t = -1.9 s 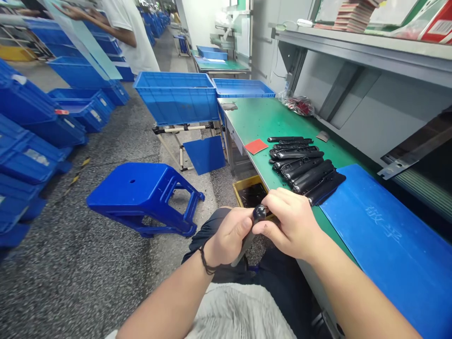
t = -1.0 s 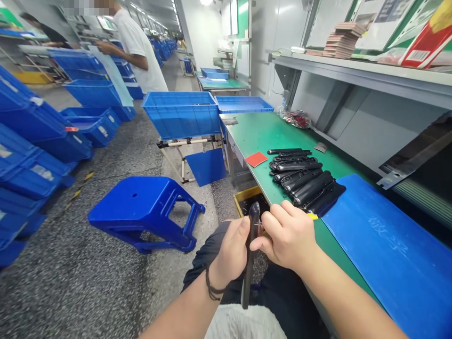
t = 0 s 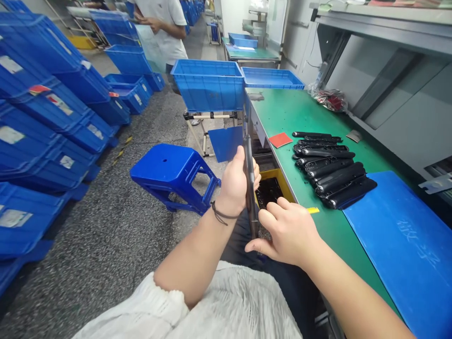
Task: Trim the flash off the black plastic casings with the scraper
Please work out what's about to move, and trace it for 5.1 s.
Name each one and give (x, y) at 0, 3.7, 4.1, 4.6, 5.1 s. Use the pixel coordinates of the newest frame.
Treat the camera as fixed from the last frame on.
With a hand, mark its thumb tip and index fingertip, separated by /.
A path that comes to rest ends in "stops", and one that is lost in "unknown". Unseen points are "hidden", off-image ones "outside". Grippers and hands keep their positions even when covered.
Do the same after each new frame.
yellow-handled scraper: (293, 214) outside (414, 203) (325, 232) (292, 240)
black plastic casing: hidden hidden (362, 198) (260, 202) (257, 192)
left hand: (240, 142)/(248, 171) (403, 240)/(440, 212) (370, 180)/(375, 180) (259, 181)/(266, 185) (250, 173)/(260, 175)
right hand: (242, 244)/(268, 227) outside (381, 189)/(383, 182) (307, 204)/(298, 195) (266, 238)/(263, 242)

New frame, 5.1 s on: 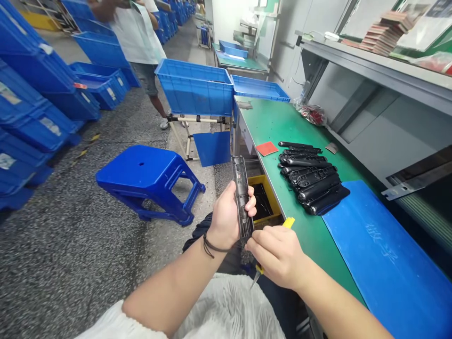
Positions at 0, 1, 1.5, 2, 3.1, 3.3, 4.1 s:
yellow-handled scraper: (274, 247) (316, 223) (337, 212) (317, 214) (301, 227) (298, 230) (302, 232)
black plastic casing: (242, 201) (268, 230) (275, 229) hidden hidden hidden (244, 190)
left hand: (236, 181)/(245, 184) (268, 222)/(274, 203) (272, 223)/(280, 205) unknown
right hand: (250, 246)/(247, 250) (301, 210)/(303, 204) (292, 213)/(312, 215) (274, 220)/(293, 216) (253, 244)/(274, 232) (243, 257)/(270, 238) (259, 232)/(269, 226)

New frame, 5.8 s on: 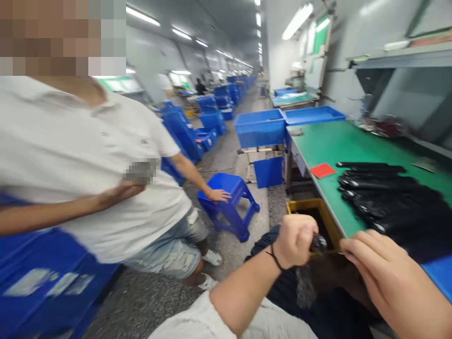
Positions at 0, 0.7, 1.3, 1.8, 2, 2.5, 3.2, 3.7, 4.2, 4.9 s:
yellow-handled scraper: hidden (379, 262) (416, 269) (415, 267) (415, 266) (415, 263) (376, 263) (362, 266) (367, 264) (423, 291)
black plastic casing: (316, 242) (330, 259) (336, 248) (328, 263) (334, 268) (335, 274) (327, 242) (308, 219) (292, 212) (292, 219)
left hand: (313, 229)/(312, 244) (331, 241)/(323, 256) (329, 229)/(328, 255) (332, 231)/(330, 257) (338, 238)/(334, 265) (340, 228)/(337, 256) (321, 194)/(324, 226) (296, 180)/(309, 202) (274, 183)/(286, 193) (276, 189)/(284, 200)
right hand: (352, 255)/(341, 256) (328, 272)/(348, 273) (339, 259)/(358, 265) (351, 249)/(361, 248) (347, 253)/(365, 257) (342, 254)/(358, 256) (318, 268)/(336, 265) (303, 282)/(329, 273) (326, 248)/(341, 260) (382, 258)/(345, 223)

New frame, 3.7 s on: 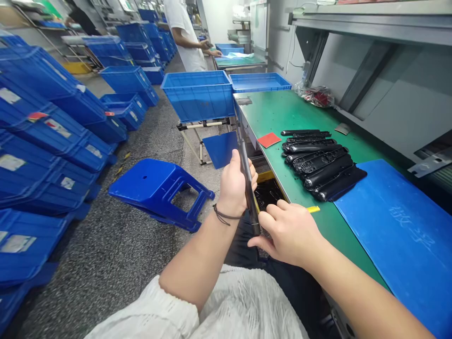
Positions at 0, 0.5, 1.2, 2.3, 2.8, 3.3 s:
yellow-handled scraper: (293, 215) (297, 211) (331, 218) (286, 206) (295, 202) (285, 219)
black plastic casing: (248, 186) (237, 183) (238, 190) (266, 207) (255, 196) (255, 195)
left hand: (233, 148)/(246, 169) (213, 156)/(227, 165) (217, 163)/(227, 173) (263, 191)/(262, 205) (252, 182)/(252, 200) (265, 195)/(262, 205)
right hand: (246, 244)/(269, 228) (266, 209)/(278, 215) (310, 204)/(286, 183) (269, 215)/(271, 214) (274, 211)/(278, 209) (263, 224)/(286, 223)

